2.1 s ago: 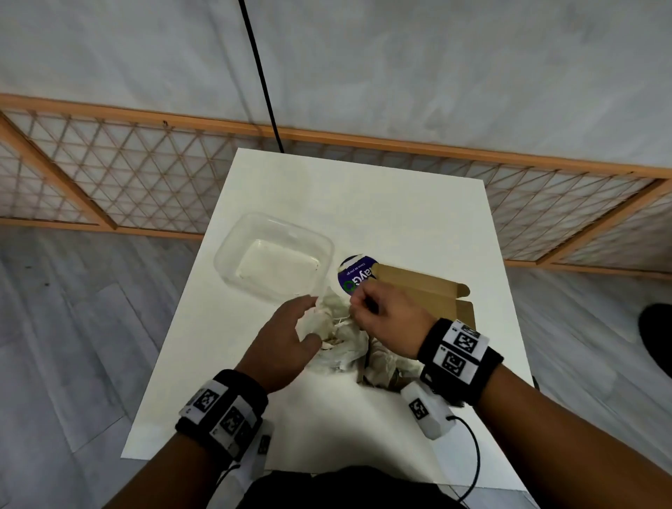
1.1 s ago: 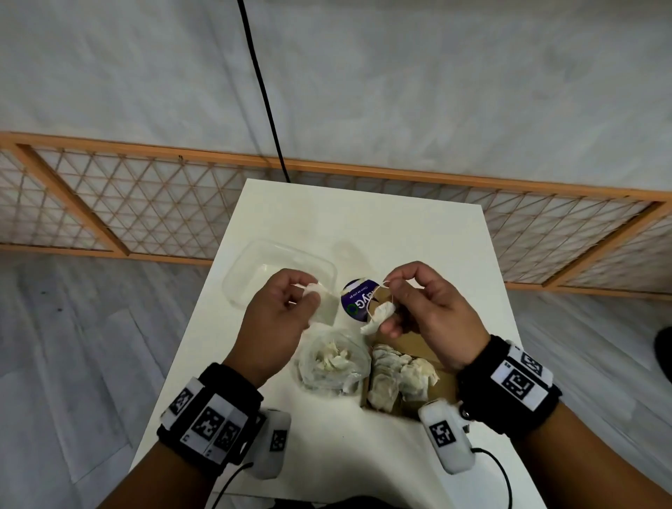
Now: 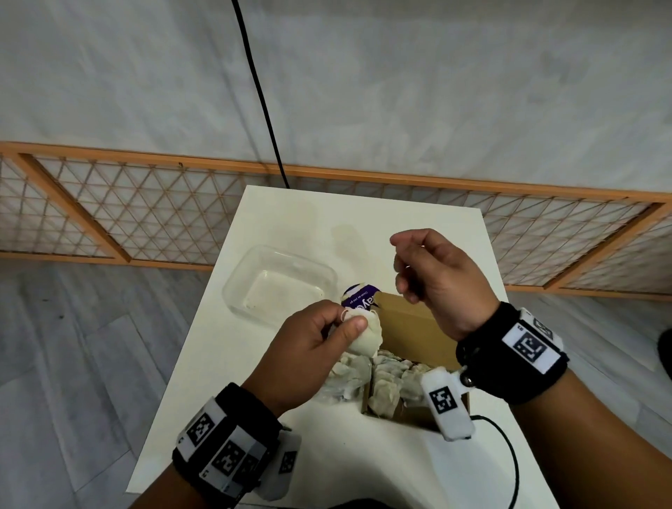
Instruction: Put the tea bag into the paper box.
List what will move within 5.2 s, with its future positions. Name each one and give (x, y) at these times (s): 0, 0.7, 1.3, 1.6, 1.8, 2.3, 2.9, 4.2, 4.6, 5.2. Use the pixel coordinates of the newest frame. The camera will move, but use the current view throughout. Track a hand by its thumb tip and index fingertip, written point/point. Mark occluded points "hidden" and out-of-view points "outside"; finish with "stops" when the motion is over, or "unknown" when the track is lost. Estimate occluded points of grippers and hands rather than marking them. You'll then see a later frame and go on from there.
white tea bag with string: (363, 332) (365, 332) (355, 302) (360, 326) (342, 320) (346, 316) (315, 325) (362, 318) (361, 303) (420, 323)
left hand: (360, 320)/(348, 343) (369, 327)/(350, 343) (347, 295)/(341, 316) (315, 290)/(325, 263) (336, 297)/(331, 250) (338, 307)/(339, 255) (304, 323)/(315, 319) (354, 304)/(366, 298) (345, 291)/(359, 281) (371, 323)/(372, 305)
right hand: (402, 247)/(393, 245) (385, 264)/(382, 274) (365, 286)/(363, 293) (360, 301)/(359, 307) (339, 306)/(336, 308) (336, 292)/(338, 270) (336, 374)/(337, 362) (374, 292)/(378, 289) (360, 311)/(371, 282) (427, 329)/(426, 325)

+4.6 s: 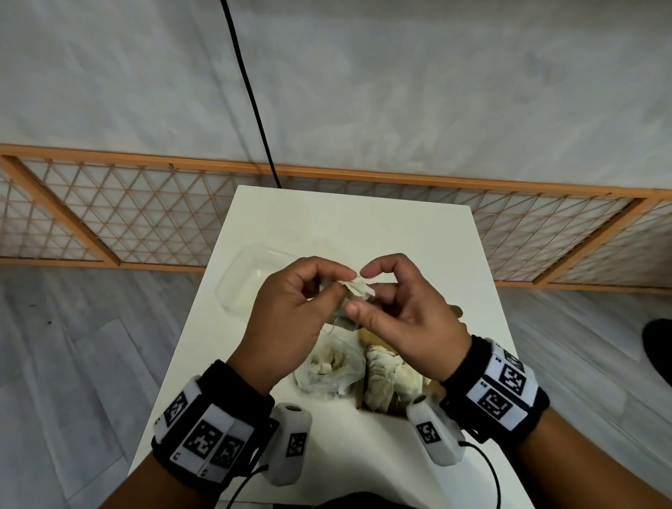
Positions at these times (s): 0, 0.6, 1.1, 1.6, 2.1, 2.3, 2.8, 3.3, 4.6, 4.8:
white tea bag with string: (354, 296) (412, 316) (406, 390) (403, 391) hidden hidden hidden hidden hidden hidden
white tea bag with string: hidden hidden hidden hidden hidden (326, 362) (351, 325) (322, 328) (334, 349) (354, 342)
left hand: (337, 285)/(351, 275) (364, 317)/(365, 299) (330, 355)/(333, 350) (306, 374)/(312, 355) (308, 380)/(310, 357) (302, 379)/(307, 355) (329, 341)/(332, 313) (313, 316)/(314, 321) (339, 326)/(337, 327) (358, 322)/(357, 317)
right hand: (353, 303)/(363, 276) (418, 322)/(418, 317) (409, 394)/(419, 397) (400, 364)/(409, 355) (326, 374)/(327, 364) (331, 361)/(333, 361) (361, 321)/(366, 329) (348, 332)/(342, 335) (361, 295)/(354, 298) (362, 290)/(355, 292)

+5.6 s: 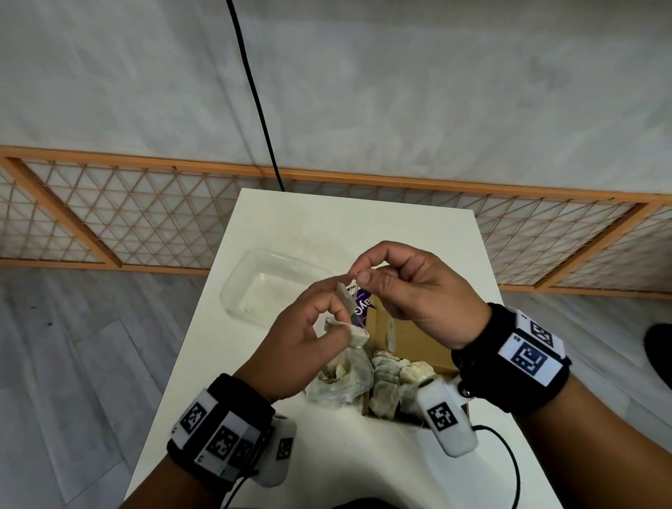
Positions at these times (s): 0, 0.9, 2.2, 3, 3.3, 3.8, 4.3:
white tea bag with string: (346, 321) (332, 335) (351, 333) (352, 311) (322, 310) (306, 314) (310, 304)
left hand: (347, 330)/(344, 332) (325, 320)/(327, 320) (345, 315)/(345, 312) (340, 303)/(344, 300) (312, 294)/(316, 294) (297, 299)/(302, 296) (299, 286)/(305, 285)
right hand: (361, 274)/(355, 276) (338, 327)/(331, 324) (362, 303)/(358, 306) (346, 313)/(339, 305) (335, 355)/(344, 364) (335, 368)/(339, 368) (372, 302)/(372, 307)

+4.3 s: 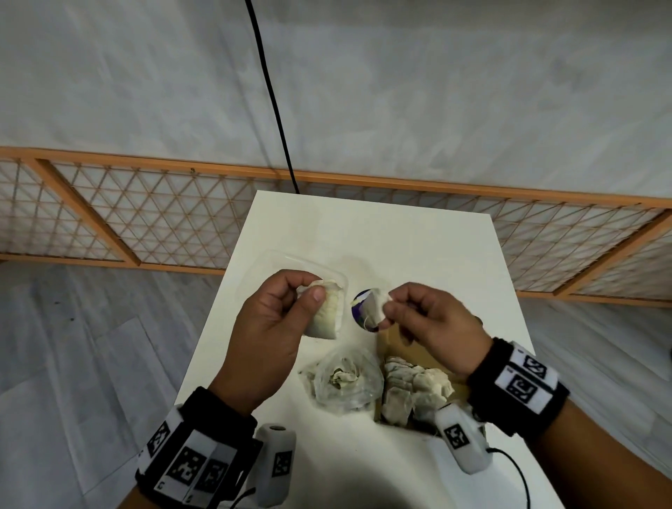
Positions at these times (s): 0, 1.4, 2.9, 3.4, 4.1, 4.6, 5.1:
white tea bag with string: (326, 310) (355, 312) (394, 309) (392, 312) (416, 305) (463, 332) (433, 396)
left hand: (315, 291)/(321, 290) (334, 290)/(345, 288) (359, 296)/(357, 299) (369, 294)/(371, 293) (382, 301)/(382, 284) (381, 336)/(379, 325) (335, 376)/(336, 372)
right hand: (387, 308)/(387, 313) (395, 328)/(394, 336) (382, 299)/(373, 286) (387, 284)/(393, 287) (400, 317)/(388, 308) (428, 361)/(431, 357) (421, 413)/(418, 403)

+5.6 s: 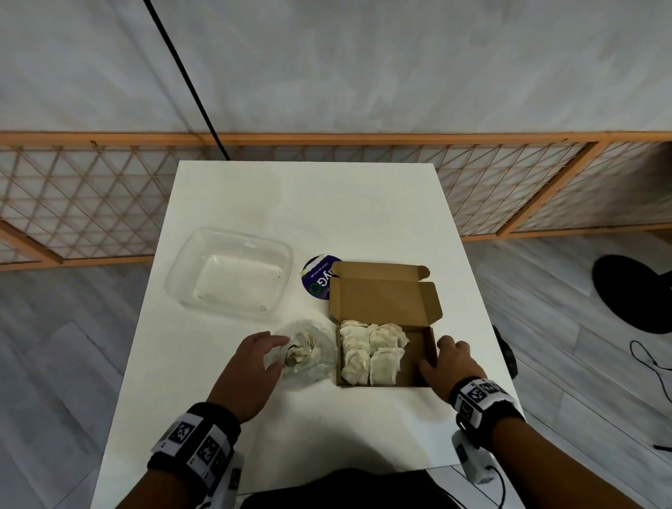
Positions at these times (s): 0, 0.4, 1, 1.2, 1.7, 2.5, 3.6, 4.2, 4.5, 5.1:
white tea bag with string: hidden hidden hidden hidden (293, 335) (306, 288) (320, 281) (307, 288) (333, 283) (315, 275)
brown paper box: (385, 324) (359, 320) (335, 335) stops
clear plastic bag of tea bags: (304, 354) (296, 360) (288, 349) (291, 360) stops
left hand: (279, 363)/(290, 340) (262, 375)/(281, 345) (279, 355)/(296, 334) (283, 362)/(301, 340) (264, 357)/(271, 335) (297, 286)/(299, 266) (219, 229)/(225, 230) (293, 278)/(296, 273) (315, 283)/(320, 275) (292, 275)/(299, 261)
right hand: (422, 360)/(441, 349) (400, 335)/(406, 326) (302, 364)/(297, 359) (312, 371)/(307, 363) (298, 316)/(295, 313) (312, 251)/(305, 257) (316, 291)/(339, 298) (331, 255)/(333, 262) (325, 239)/(322, 246) (327, 257)/(325, 264)

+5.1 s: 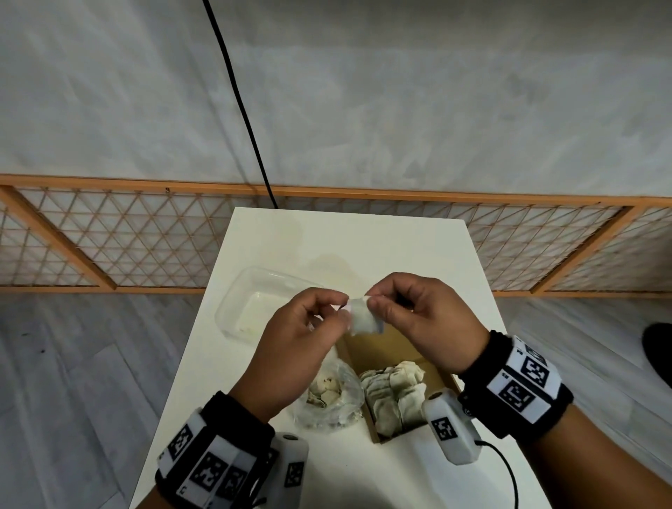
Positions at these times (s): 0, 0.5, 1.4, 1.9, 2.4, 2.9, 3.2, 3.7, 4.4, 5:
white tea bag with string: (362, 316) (369, 304) (338, 334) (392, 333) (417, 411) (409, 410) (406, 404) hidden hidden hidden
white tea bag with string: hidden hidden hidden hidden hidden hidden hidden hidden (339, 380) (336, 363)
clear plastic bag of tea bags: (329, 395) (329, 395) (329, 395) (329, 395) (329, 395) (334, 395) (333, 395) (340, 360) (330, 389) (331, 397)
left hand: (343, 314)/(349, 303) (333, 337)/(333, 281) (332, 313)/(330, 286) (328, 346)/(329, 334) (310, 397)/(310, 384) (313, 400)/(316, 387) (305, 402)/(314, 388) (322, 384)/(329, 346) (309, 400)/(310, 360) (334, 354)/(336, 353)
right hand: (373, 301)/(370, 307) (380, 289)/(373, 291) (349, 311)/(342, 313) (404, 326)/(402, 324) (422, 403)/(426, 404) (416, 415)/(414, 400) (409, 407)/(408, 384) (331, 381)/(333, 379) (341, 352)/(342, 360) (341, 337)/(337, 340)

